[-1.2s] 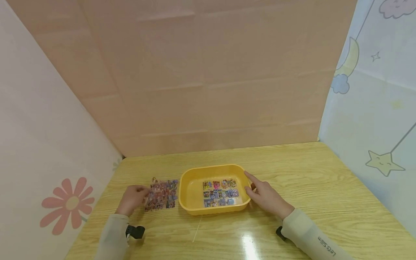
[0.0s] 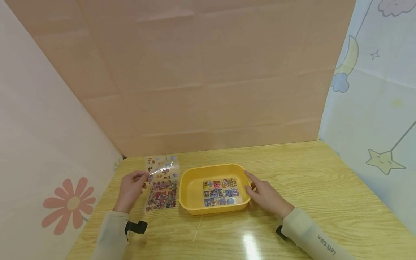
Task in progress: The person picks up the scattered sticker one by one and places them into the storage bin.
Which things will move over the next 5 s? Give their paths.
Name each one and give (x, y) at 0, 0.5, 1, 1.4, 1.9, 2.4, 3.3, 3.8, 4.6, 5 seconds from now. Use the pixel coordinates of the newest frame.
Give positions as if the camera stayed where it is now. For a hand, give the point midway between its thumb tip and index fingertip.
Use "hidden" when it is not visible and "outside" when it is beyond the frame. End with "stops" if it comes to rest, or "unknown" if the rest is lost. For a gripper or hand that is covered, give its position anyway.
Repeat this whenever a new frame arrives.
clear sticker sheet with small cartoon figures: (162, 170) (177, 172) (190, 178) (201, 182) (207, 185) (211, 188) (217, 192) (218, 192) stops
left hand: (149, 175) (164, 175) (180, 180) (192, 184) (198, 186) (202, 188) (204, 193) (203, 195) (194, 184) (171, 185)

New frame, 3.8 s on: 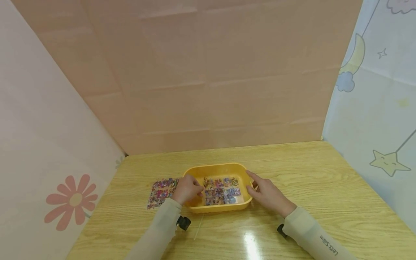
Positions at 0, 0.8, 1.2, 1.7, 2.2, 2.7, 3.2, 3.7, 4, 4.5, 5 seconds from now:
left hand: (204, 194) (195, 183) (172, 184) (160, 196) (158, 194) (159, 195) (159, 194) (157, 194) (155, 192) (150, 191) (146, 187)

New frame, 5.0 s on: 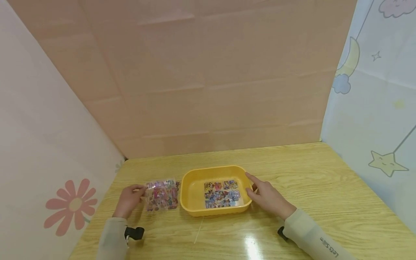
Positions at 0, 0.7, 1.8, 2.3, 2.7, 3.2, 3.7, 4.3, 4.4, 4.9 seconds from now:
clear sticker sheet with pink rectangular stickers: (161, 194) (154, 180) (190, 184) (199, 188) (208, 190) (214, 191) (218, 192) stops
left hand: (145, 191) (139, 179) (177, 175) (190, 177) (197, 179) (203, 182) (202, 187) (201, 188) (202, 188) (197, 181)

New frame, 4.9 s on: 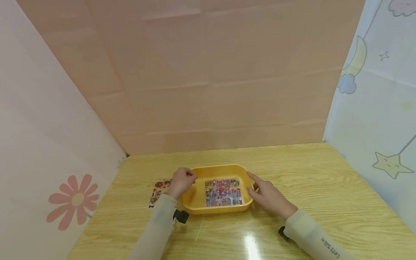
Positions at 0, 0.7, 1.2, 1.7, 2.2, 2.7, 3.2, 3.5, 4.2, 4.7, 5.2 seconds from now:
left hand: (198, 179) (172, 183) (162, 195) (161, 196) (162, 196) (162, 196) (163, 196) (162, 197) (153, 193) (150, 194) (149, 193)

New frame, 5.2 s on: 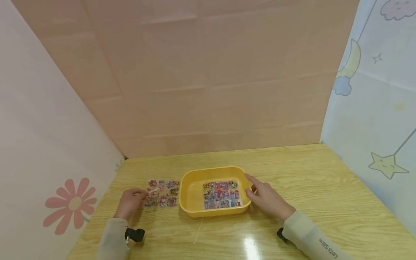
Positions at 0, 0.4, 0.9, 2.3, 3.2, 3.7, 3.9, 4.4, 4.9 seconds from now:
clear sticker sheet with red-haired characters: (162, 194) (160, 190) (161, 178) (204, 186) (215, 190) (218, 192) (218, 193) (219, 193) (221, 195)
left hand: (147, 195) (145, 191) (146, 181) (194, 184) (204, 189) (206, 191) (205, 192) stops

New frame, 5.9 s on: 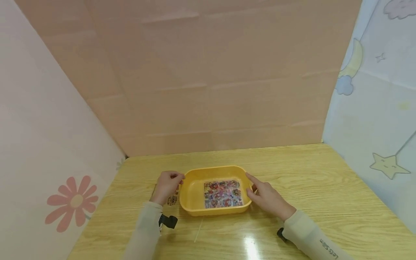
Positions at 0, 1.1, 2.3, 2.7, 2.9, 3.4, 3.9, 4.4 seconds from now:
left hand: (186, 180) (162, 196) (163, 201) stops

